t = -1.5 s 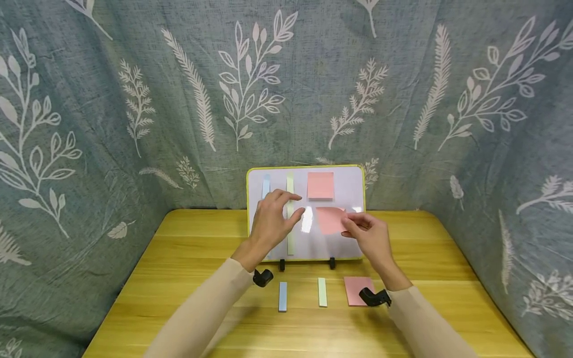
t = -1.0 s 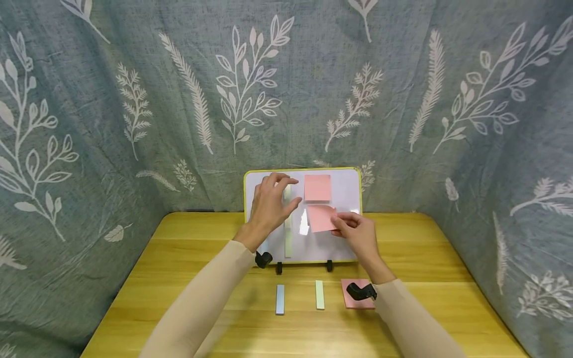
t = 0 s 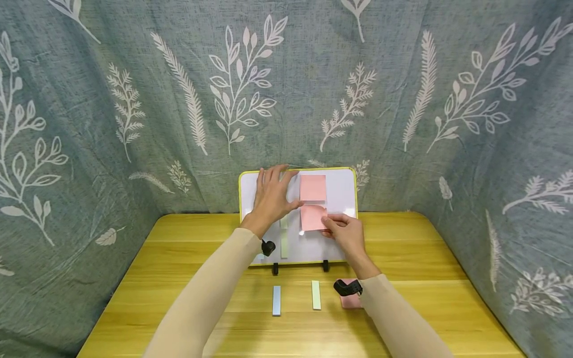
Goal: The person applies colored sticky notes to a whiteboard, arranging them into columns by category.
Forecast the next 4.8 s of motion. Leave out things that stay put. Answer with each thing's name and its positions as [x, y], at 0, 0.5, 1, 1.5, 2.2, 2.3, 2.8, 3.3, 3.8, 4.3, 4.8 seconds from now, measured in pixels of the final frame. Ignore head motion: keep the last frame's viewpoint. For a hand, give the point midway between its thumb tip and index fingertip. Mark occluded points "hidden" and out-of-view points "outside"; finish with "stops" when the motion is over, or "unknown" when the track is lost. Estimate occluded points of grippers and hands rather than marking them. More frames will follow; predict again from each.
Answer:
left hand: [307, 186] [308, 187] [308, 187] [310, 186] [320, 185] [320, 185] [320, 185] [317, 186] [312, 188] stops

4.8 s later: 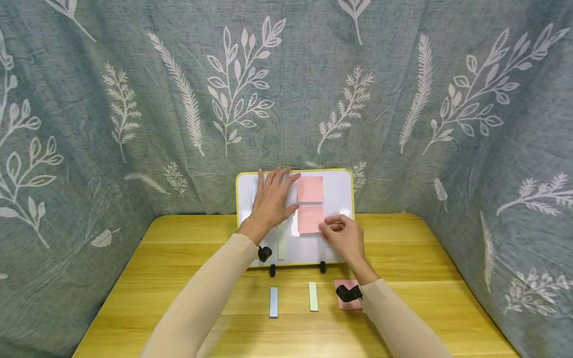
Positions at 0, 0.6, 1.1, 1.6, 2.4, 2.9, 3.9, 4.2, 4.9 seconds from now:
left hand: [306, 189] [306, 203] [311, 224] [320, 252] [329, 280] [335, 285] [344, 291] stops
right hand: [327, 222] [329, 223] [332, 229] [338, 242] [345, 270] [349, 287] [348, 293] [349, 290] [351, 284]

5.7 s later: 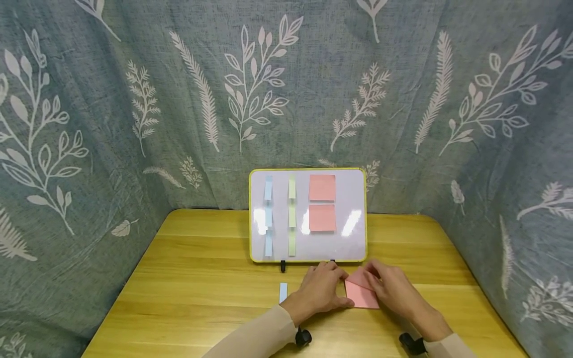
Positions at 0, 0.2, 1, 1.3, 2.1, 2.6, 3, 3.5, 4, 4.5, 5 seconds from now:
pink square sticky note: [360, 279] [361, 278] [371, 263] [372, 257] [356, 256] [356, 259] [358, 255] [352, 249] [338, 248] [325, 249] [323, 248]
left hand: [355, 287] [354, 286] [353, 287] [353, 287] [353, 288] [353, 287] [352, 280] [337, 253] [322, 232] stops
right hand: [368, 270] [370, 269] [381, 255] [383, 253] [372, 256] [370, 254] [371, 244] [369, 241] [353, 245] [340, 247] [338, 247]

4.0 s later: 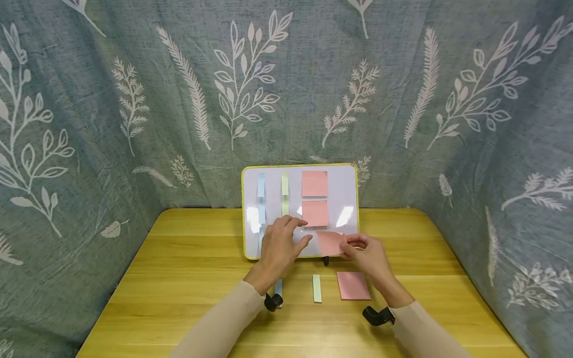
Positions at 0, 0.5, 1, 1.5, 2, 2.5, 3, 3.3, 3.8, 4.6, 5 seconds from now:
pink square sticky note: [331, 244] [318, 245] [316, 244] [316, 244] [316, 244] [317, 243] [317, 243] [316, 244] [316, 243] [321, 244] [321, 244]
left hand: [315, 228] [311, 228] [312, 229] [311, 228] [312, 228] [312, 228] [312, 228] [312, 227] [312, 228] [326, 228] [328, 228]
right hand: [345, 240] [333, 242] stops

